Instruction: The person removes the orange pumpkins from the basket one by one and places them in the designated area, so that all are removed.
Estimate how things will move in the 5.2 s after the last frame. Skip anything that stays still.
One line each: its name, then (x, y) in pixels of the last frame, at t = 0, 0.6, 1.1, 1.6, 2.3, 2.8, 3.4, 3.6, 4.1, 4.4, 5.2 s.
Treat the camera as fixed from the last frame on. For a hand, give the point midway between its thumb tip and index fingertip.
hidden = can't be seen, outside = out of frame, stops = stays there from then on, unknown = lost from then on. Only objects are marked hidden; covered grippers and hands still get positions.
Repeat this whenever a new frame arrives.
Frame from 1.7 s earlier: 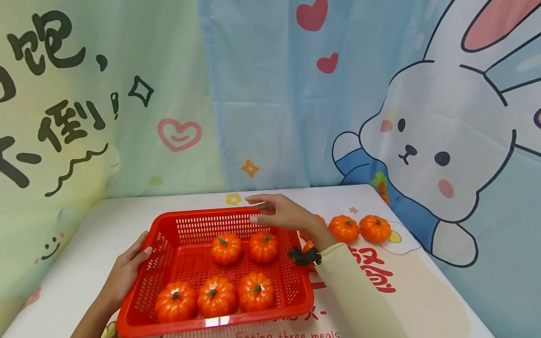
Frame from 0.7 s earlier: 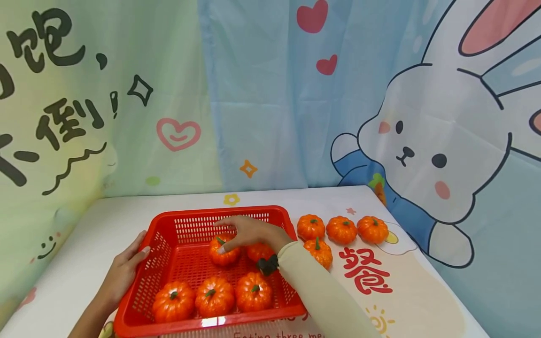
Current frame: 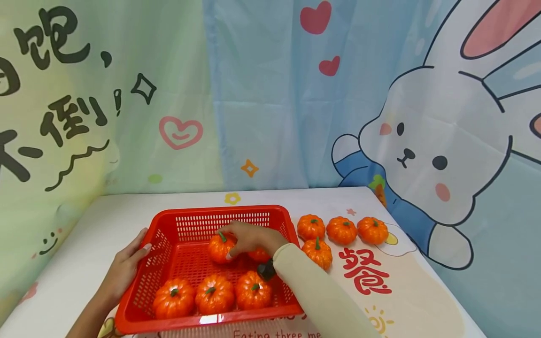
small orange pumpkin: (222, 248) (224, 246) (225, 234) (229, 229) (247, 225) (268, 224) (300, 227) (312, 230) (338, 240) (347, 243) (354, 256)
right hand: (229, 244) (230, 241) (232, 230) (236, 225) (256, 221) (278, 222) (310, 226) (320, 228) (345, 237) (353, 241) (357, 253)

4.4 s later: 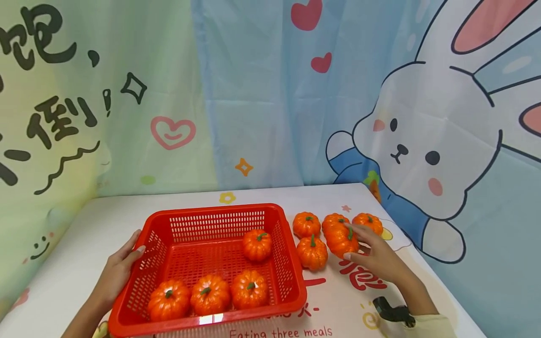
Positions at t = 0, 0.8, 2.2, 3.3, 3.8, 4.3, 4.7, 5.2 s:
small orange pumpkin: (341, 240) (349, 253) stops
small orange pumpkin: (257, 245) (257, 245) (257, 245) (257, 245) (257, 245) (256, 246) (243, 248) (240, 246)
right hand: (348, 238) (353, 250) (322, 222) (270, 206) (247, 223) (253, 232) (248, 243) (248, 239)

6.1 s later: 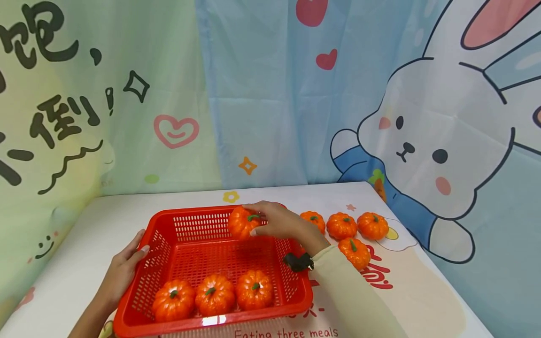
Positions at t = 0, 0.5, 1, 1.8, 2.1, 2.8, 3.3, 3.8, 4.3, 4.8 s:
small orange pumpkin: (244, 223) (256, 220) (271, 218) (308, 220) (316, 222) (358, 228) (383, 239) (389, 251) (388, 256) (386, 255)
right hand: (254, 218) (266, 216) (280, 214) (318, 218) (327, 219) (366, 225) (389, 236) (398, 246) (394, 252) (389, 250)

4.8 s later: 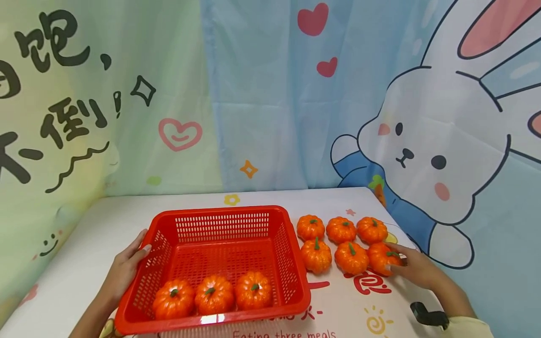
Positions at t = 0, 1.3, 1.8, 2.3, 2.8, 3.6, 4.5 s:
right hand: (388, 254) (342, 225) (299, 219) (266, 228) (227, 238) (183, 273) (172, 298)

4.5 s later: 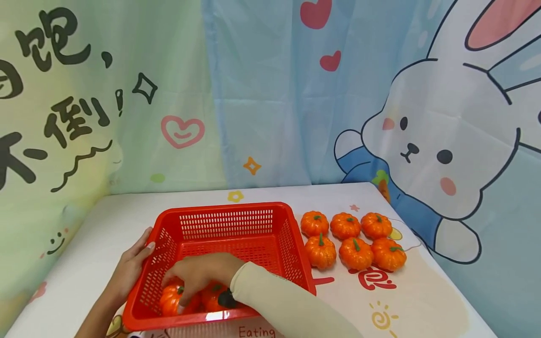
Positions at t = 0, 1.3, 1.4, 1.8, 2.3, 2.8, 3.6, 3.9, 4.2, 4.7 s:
small orange pumpkin: (178, 299) (181, 264) (184, 262) (200, 241) (233, 234) (272, 232) (325, 249) (333, 266) (333, 277) (334, 290)
right hand: (178, 295) (186, 256) (189, 252) (208, 232) (241, 226) (278, 224) (333, 239) (336, 256) (336, 267) (334, 276)

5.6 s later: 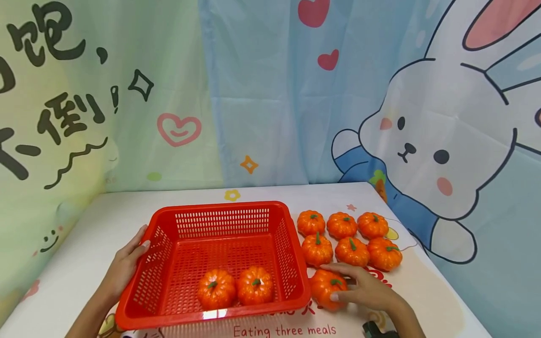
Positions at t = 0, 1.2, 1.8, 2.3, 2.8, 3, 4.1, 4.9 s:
right hand: (329, 276) (311, 246) (282, 238) (257, 234) (239, 238) (230, 252) (221, 283) (217, 276)

